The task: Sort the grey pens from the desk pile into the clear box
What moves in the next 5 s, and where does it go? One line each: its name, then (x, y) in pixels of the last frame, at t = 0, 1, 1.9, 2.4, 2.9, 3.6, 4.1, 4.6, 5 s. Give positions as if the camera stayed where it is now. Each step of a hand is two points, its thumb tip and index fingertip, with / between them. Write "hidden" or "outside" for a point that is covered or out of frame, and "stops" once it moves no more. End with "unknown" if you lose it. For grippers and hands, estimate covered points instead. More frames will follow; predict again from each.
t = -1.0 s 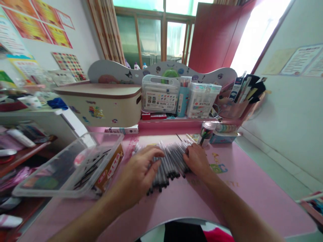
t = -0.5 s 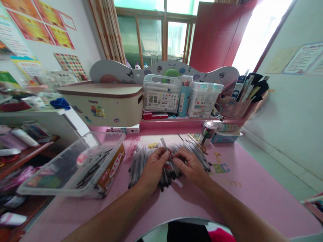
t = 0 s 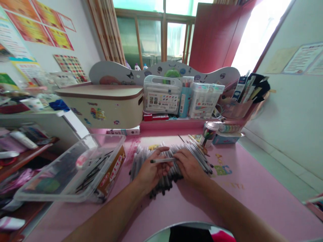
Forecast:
grey gel pen: (163, 161) (165, 155) (165, 157) (163, 155) (163, 151) (165, 152) (164, 154) stops
left hand: (169, 154)/(170, 151) (172, 157)/(172, 159) (174, 161)/(174, 164) (172, 158)/(172, 162) (167, 152)/(167, 150) (169, 161)/(172, 153) (166, 150)/(169, 153) stops
right hand: (177, 161)/(170, 159) (173, 164)/(167, 168) (173, 166)/(174, 172) (171, 165)/(168, 171) (179, 155)/(176, 158) (182, 149)/(184, 162) (180, 152)/(179, 159) (177, 153)/(180, 162) (176, 156)/(178, 163)

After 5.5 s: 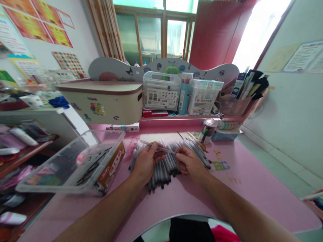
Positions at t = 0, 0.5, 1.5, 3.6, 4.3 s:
grey gel pen: (157, 147) (154, 147) (164, 165) hidden hidden
left hand: (159, 142)/(161, 147) (156, 141)/(159, 148) (164, 151)/(166, 154) unknown
right hand: (175, 155)/(178, 154) (173, 156)/(177, 157) (174, 156)/(175, 161) (178, 153)/(176, 156) (175, 162)/(173, 158)

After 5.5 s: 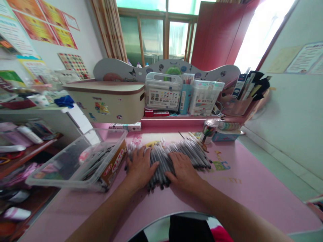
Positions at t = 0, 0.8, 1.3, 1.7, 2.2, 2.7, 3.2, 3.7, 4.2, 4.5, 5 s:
grey gel pen: hidden hidden hidden hidden (164, 156) (160, 153) (150, 173) (157, 156) (157, 156) (154, 154) (151, 175)
pile of grey pens: (163, 165) (161, 170) (161, 171) (161, 175) (161, 178) stops
left hand: (154, 161)/(151, 149) (152, 156)/(147, 147) (155, 158)/(151, 147) (157, 159)/(158, 148) (164, 159)/(166, 156) (156, 151)/(158, 153) (161, 154)/(161, 145) (165, 159)/(168, 155) (163, 157)/(166, 160) (158, 150)/(160, 155) (164, 162)/(166, 161)
right hand: (168, 171)/(167, 156) (175, 167)/(168, 152) (176, 166)/(169, 158) (174, 163)/(167, 155) (172, 161)/(166, 158) (171, 162)/(166, 159) (172, 162)/(168, 148) (171, 161)/(167, 163) (168, 164)/(160, 163) (172, 160)/(168, 153) (172, 154)/(178, 166)

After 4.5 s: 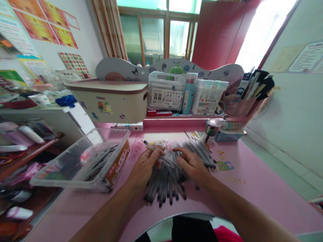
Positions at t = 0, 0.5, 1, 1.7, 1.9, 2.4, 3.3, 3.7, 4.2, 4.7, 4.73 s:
grey gel pen: (158, 154) (155, 175) (161, 154) (161, 154) (160, 153) (160, 154) (158, 152) (152, 146) (159, 166) (168, 178) (168, 179)
thin black pen refill: hidden hidden hidden hidden hidden hidden hidden (178, 145) (152, 155) (170, 160) (171, 160)
left hand: (162, 150)/(164, 155) (169, 162)/(171, 161) (165, 151)/(169, 152) (163, 150)/(167, 152) (163, 150)/(167, 151) (163, 150)/(167, 152) (160, 149)/(164, 151) (143, 142)/(147, 141) (158, 148)/(159, 157) (172, 163)/(176, 158) (172, 164)/(175, 158)
right hand: (176, 160)/(171, 153) (176, 154)/(182, 166) (178, 153)/(182, 159) (179, 152)/(180, 162) (178, 156)/(178, 155) (179, 151)/(177, 158) (182, 160)/(180, 156) (190, 146)/(195, 151) (178, 155)/(176, 156) (179, 156)/(178, 155) (178, 158)/(175, 157)

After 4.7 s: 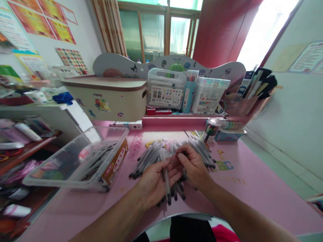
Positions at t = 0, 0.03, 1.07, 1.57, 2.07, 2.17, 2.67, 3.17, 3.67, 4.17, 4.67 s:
grey gel pen: (166, 178) (166, 179) (83, 133) (91, 148) hidden hidden hidden hidden hidden hidden hidden
grey gel pen: hidden hidden hidden hidden hidden (189, 172) (180, 158) (166, 149) (162, 154) stops
thin black pen refill: (169, 159) (169, 159) (71, 139) hidden hidden hidden hidden hidden hidden hidden hidden
left hand: (170, 163)/(174, 157) (171, 163)/(174, 158) (102, 144)/(101, 133) (102, 142)/(105, 133) (111, 136)/(116, 133) (136, 151)/(140, 146) (186, 163)/(178, 154) (169, 153)/(168, 148) (172, 156)/(172, 161) stops
right hand: (178, 155)/(176, 154) (177, 158)/(174, 156) (177, 160)/(176, 161) (174, 164)/(176, 162) (178, 161)/(178, 163) (179, 157)/(181, 159) (183, 151)/(183, 145) (176, 157)/(173, 162) (172, 163)/(169, 171) (172, 163)/(170, 173) (170, 163)/(170, 176)

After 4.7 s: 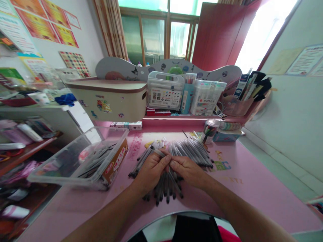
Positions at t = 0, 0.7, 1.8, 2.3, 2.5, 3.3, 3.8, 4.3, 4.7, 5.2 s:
grey gel pen: (161, 154) (163, 147) (159, 151) (158, 152) (159, 152) (159, 151) (159, 150) (141, 145) (159, 164) (172, 177)
thin black pen refill: hidden hidden hidden hidden hidden hidden hidden (177, 139) (148, 156) (171, 161)
left hand: (171, 157)/(171, 161) (165, 160)/(171, 153) (166, 150)/(167, 150) (165, 150)/(166, 151) (165, 151)/(166, 151) (165, 150)/(165, 150) (160, 146)/(162, 149) (145, 140)/(144, 138) (158, 147)/(158, 154) (175, 164)/(175, 155)
right hand: (169, 162)/(169, 175) (167, 168)/(169, 174) (176, 151)/(179, 157) (176, 154)/(177, 153) (176, 150)/(178, 160) (175, 151)/(178, 158) (175, 155)/(177, 157) (186, 144)/(191, 149) (180, 145)/(176, 152) (197, 138)/(182, 145)

